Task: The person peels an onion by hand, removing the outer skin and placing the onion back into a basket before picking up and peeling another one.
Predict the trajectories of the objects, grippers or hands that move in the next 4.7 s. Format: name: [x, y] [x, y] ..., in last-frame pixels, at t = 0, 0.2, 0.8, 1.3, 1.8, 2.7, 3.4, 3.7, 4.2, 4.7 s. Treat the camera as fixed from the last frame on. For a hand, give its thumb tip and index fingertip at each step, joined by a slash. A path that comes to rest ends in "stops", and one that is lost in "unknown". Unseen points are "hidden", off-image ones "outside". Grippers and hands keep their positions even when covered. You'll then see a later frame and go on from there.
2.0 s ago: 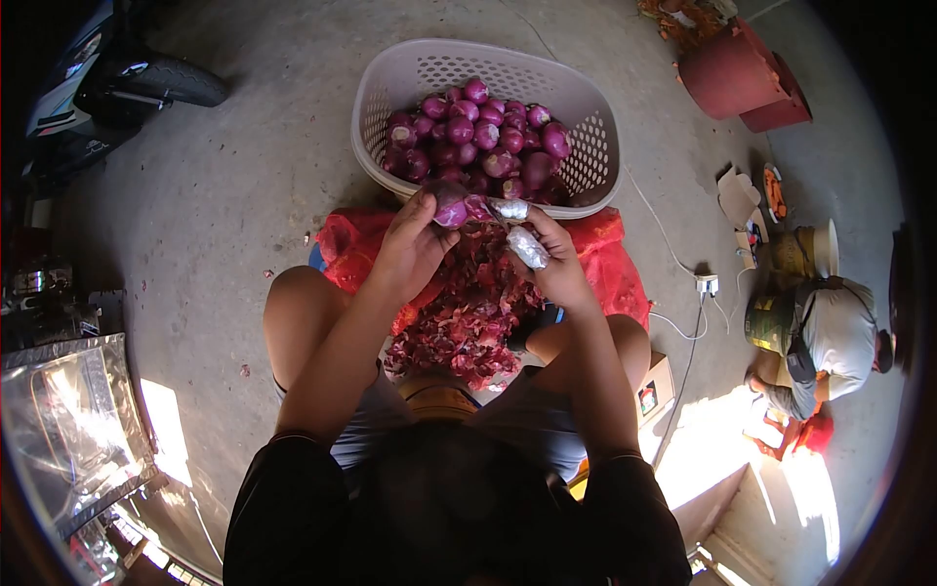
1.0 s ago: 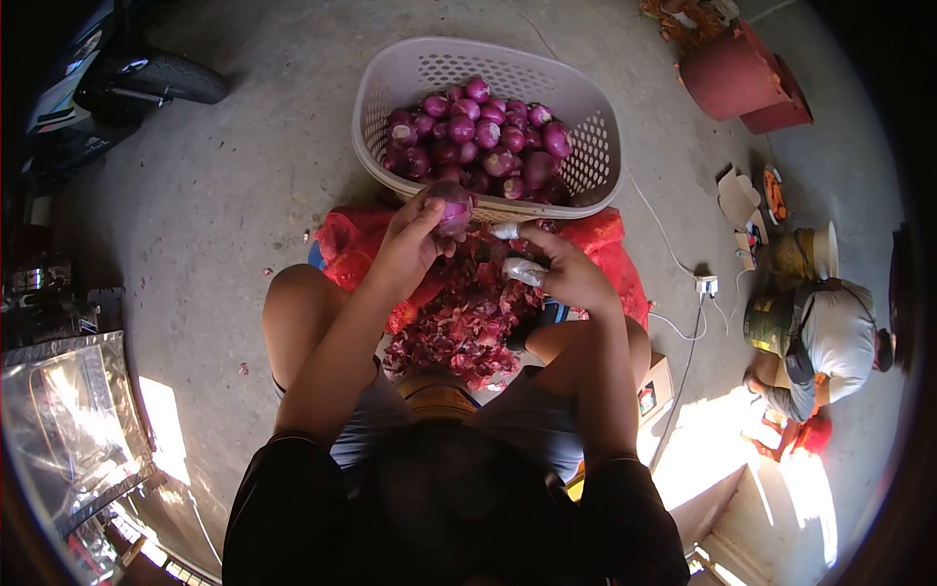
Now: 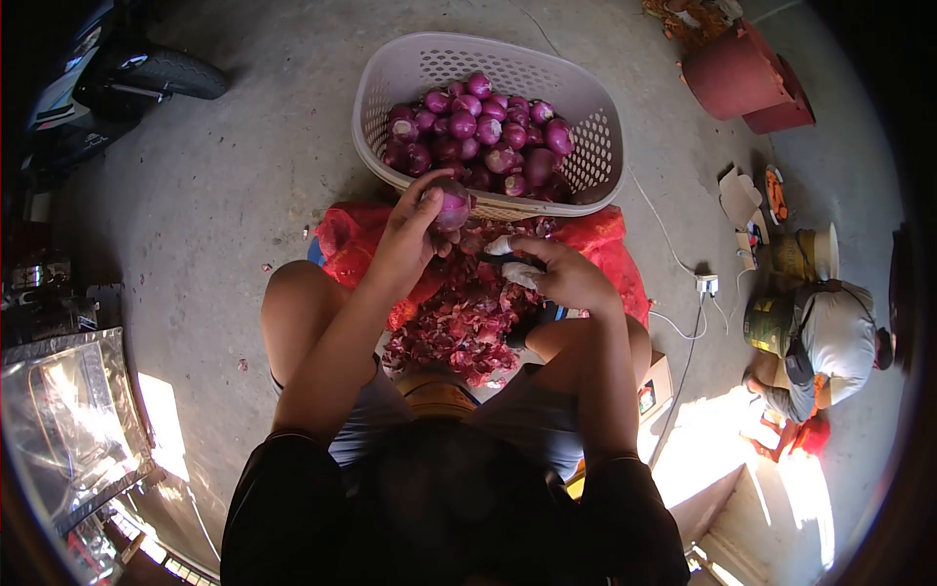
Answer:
red onion: [449, 207] [452, 207] [468, 221] [468, 224] [466, 225] [463, 226] [454, 217] [456, 217] [452, 219] [465, 223]
small dark knife: [498, 259] [481, 263] [501, 229] [501, 228] [512, 226] [500, 222] [493, 230] [496, 224] [491, 236] [516, 206]
left hand: [435, 191]/[452, 176] [437, 191]/[453, 176] [457, 210]/[477, 189] [452, 211]/[477, 194] [450, 213]/[478, 194] [441, 209]/[478, 203] [473, 231]/[470, 202] [475, 229]/[471, 195] [468, 239]/[465, 200] [478, 249]/[475, 199]
right hand: [514, 275]/[501, 242] [509, 281]/[491, 251] [512, 259]/[509, 217] [513, 256]/[507, 217] [519, 247]/[517, 203] [511, 248]/[506, 211] [505, 253]/[499, 216] [507, 248]/[501, 211] [502, 257]/[499, 209] [526, 234]/[521, 194]

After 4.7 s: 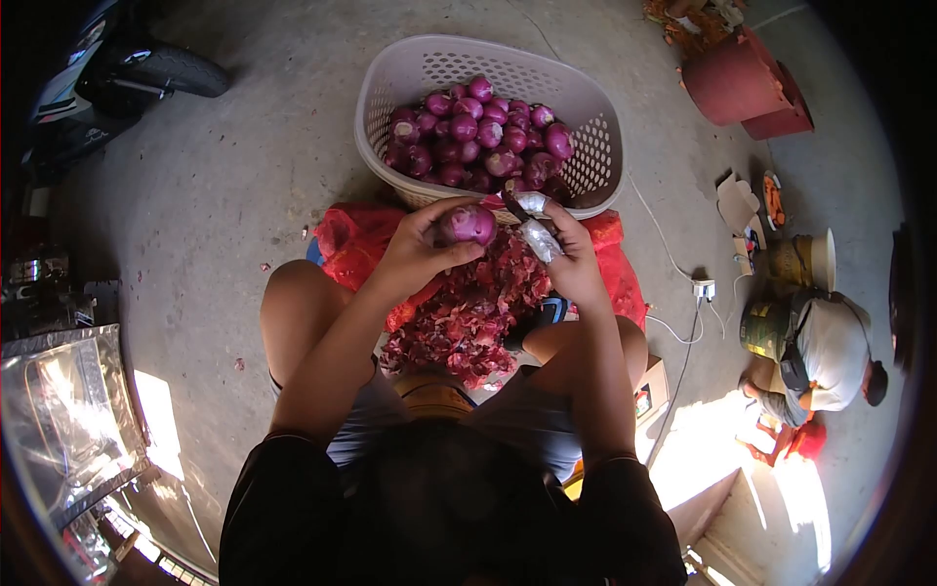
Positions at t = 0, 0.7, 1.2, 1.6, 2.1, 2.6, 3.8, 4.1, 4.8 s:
red onion: [467, 226] [464, 222] [469, 220] [463, 214] [466, 218] [460, 216] [450, 202] [446, 198] [459, 208]
small dark knife: [517, 209] [505, 229] [502, 222] [522, 213] [499, 225] [504, 232] [518, 211] [505, 235] [488, 247]
left hand: [479, 251]/[477, 201] [474, 249]/[476, 195] [466, 243]/[479, 205] [464, 240]/[468, 202] [466, 239]/[462, 206] [465, 237]/[449, 202] [463, 234]/[434, 181] [440, 206]/[438, 178] [450, 204]/[450, 188]
right hand: [527, 237]/[522, 198] [514, 257]/[514, 208] [514, 248]/[510, 212] [528, 239]/[525, 202] [504, 251]/[507, 206] [503, 256]/[509, 205] [518, 239]/[517, 201] [511, 259]/[514, 210] [500, 268]/[493, 235]

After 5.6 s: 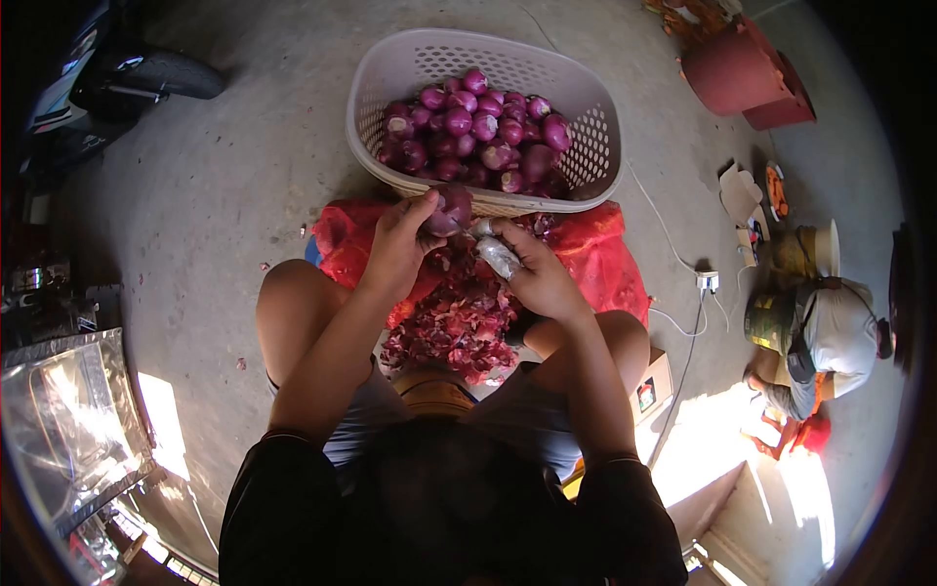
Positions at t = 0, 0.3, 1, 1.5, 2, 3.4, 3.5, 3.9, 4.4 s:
red onion: [448, 209] [446, 210] [432, 197] [440, 205] [444, 208] stops
small dark knife: [476, 239] [474, 240] [482, 232] [475, 226] [483, 216] [478, 227] [478, 225] [498, 209] [482, 226]
left hand: [428, 193]/[443, 199] [418, 190]/[440, 196] [415, 188]/[421, 187] [434, 200]/[427, 195] [436, 206]/[429, 198] [457, 227]/[433, 199] [457, 228]/[434, 199] [456, 226]/[429, 195] [462, 237]/[436, 200]
right hand: [490, 260]/[484, 227] [491, 261]/[483, 229] [485, 261]/[490, 213] [478, 257]/[477, 211] [481, 242]/[486, 200] [485, 255]/[485, 212] [486, 253]/[486, 211] [491, 231]/[499, 193] [485, 246]/[486, 205]

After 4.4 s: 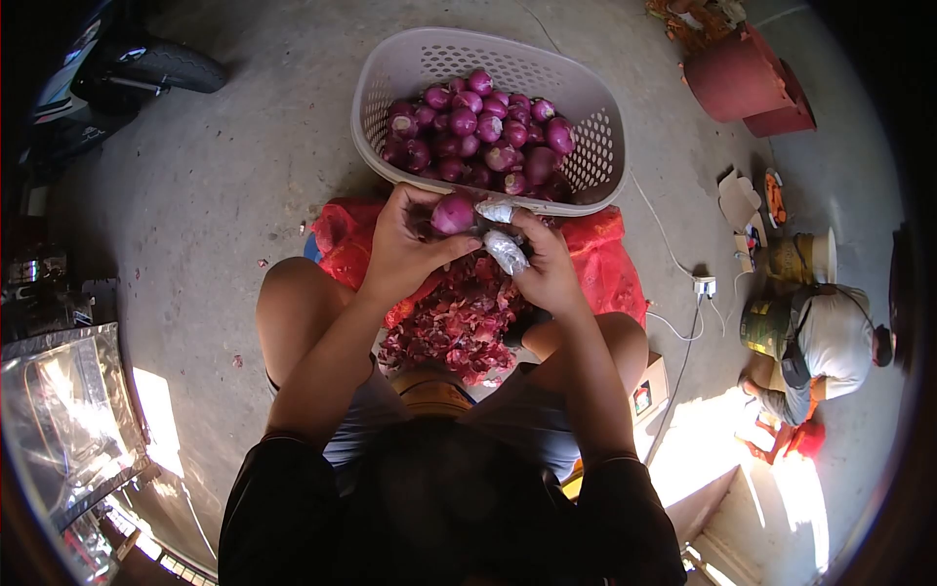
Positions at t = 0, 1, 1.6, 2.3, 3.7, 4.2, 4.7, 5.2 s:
red onion: [452, 214] [455, 212] [457, 210] [471, 231] [453, 209] [457, 214] [455, 212] [441, 204]
small dark knife: [489, 229] [495, 226] [513, 221] [512, 215] [493, 237] [508, 223] [498, 229] [512, 239]
left hand: [469, 239]/[444, 201] [468, 234]/[443, 188] [462, 243]/[441, 185] [470, 263]/[465, 212] [458, 232]/[441, 189] [457, 235]/[443, 193] [461, 240]/[445, 195] [445, 226]/[428, 180]
right hand: [491, 249]/[494, 207] [496, 249]/[501, 209] [510, 240]/[526, 189] [513, 236]/[516, 201] [484, 261]/[499, 210] [496, 251]/[509, 205] [490, 262]/[501, 209] [500, 253]/[521, 199]

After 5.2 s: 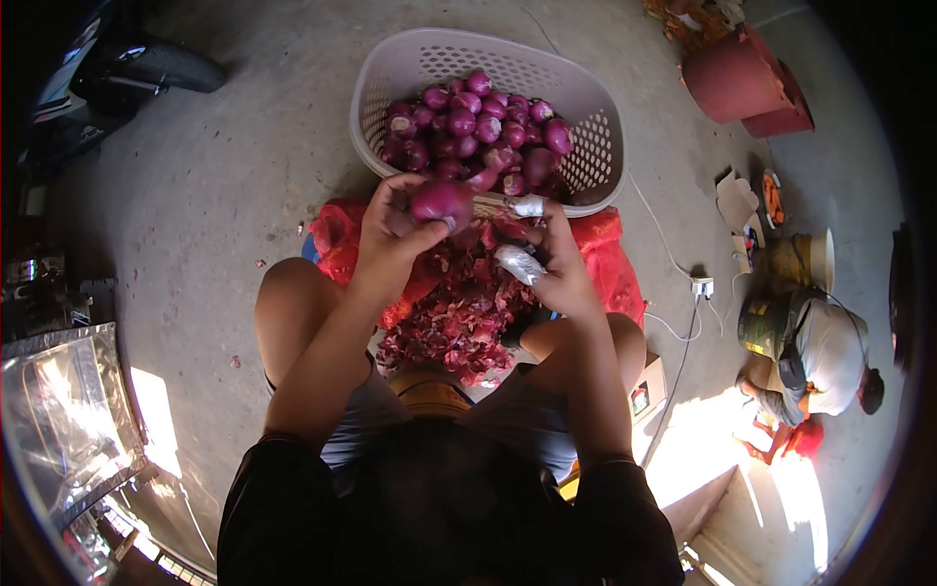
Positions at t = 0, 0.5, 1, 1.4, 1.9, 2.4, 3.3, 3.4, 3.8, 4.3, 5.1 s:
red onion: [441, 205] [478, 235] [475, 236] [471, 229] [467, 228] [464, 225] [468, 222] [470, 221] [439, 201] [454, 209] [441, 210]
small dark knife: [511, 240] [498, 273] [494, 272] [505, 276] [506, 237] [500, 227] [501, 226] [504, 225] [520, 233] [496, 240] [489, 242]
left hand: [445, 228]/[428, 181] [469, 241]/[468, 208] [467, 237]/[472, 206] [472, 258]/[462, 206] [464, 250]/[474, 228] [462, 248]/[478, 236] [463, 246]/[476, 236] [465, 245]/[476, 233] [435, 210]/[431, 177] [455, 213]/[448, 191] [415, 192]/[450, 198]
right hand: [499, 254]/[520, 201] [493, 293]/[509, 233] [484, 290]/[505, 227] [501, 294]/[501, 246] [511, 263]/[512, 215] [503, 255]/[503, 212] [500, 252]/[502, 211] [501, 249]/[504, 209] [514, 255]/[515, 219] [497, 268]/[499, 228] [500, 268]/[492, 231]

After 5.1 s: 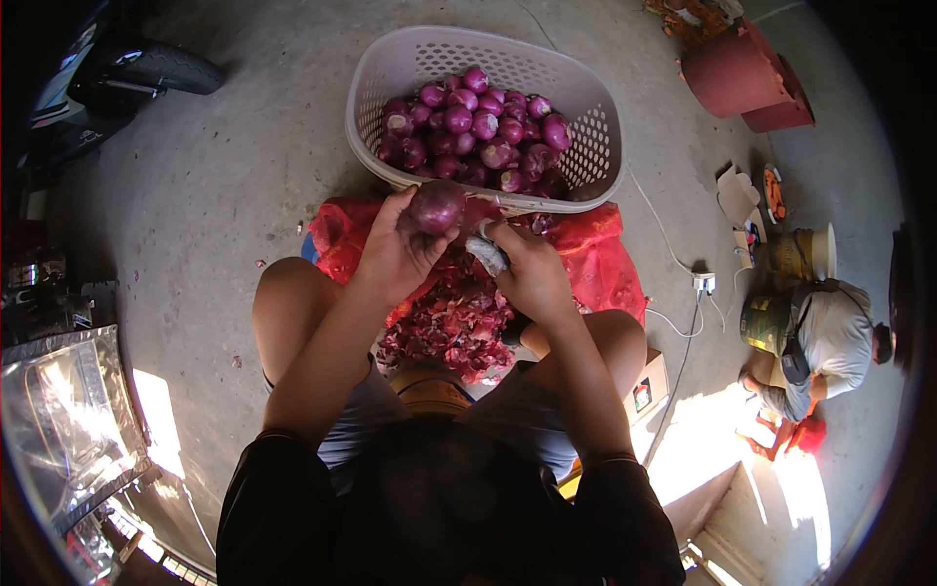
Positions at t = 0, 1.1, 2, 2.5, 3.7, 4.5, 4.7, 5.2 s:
small dark knife: [485, 239] [477, 229] [483, 234] [480, 232] [478, 228] [489, 211] [504, 208] [479, 224]
left hand: [409, 190]/[445, 195] [443, 206]/[441, 184] [446, 213]/[443, 191] [442, 212]/[440, 191] [441, 215]/[434, 191] [439, 219]/[432, 190] [437, 221]/[431, 189] [452, 229]/[441, 185]
right hand: [497, 265]/[487, 227] [482, 262]/[486, 212] [490, 267]/[495, 214] [483, 263]/[486, 220] [480, 258]/[485, 214] [487, 233]/[489, 198] [496, 230]/[506, 187] [475, 251]/[481, 211]

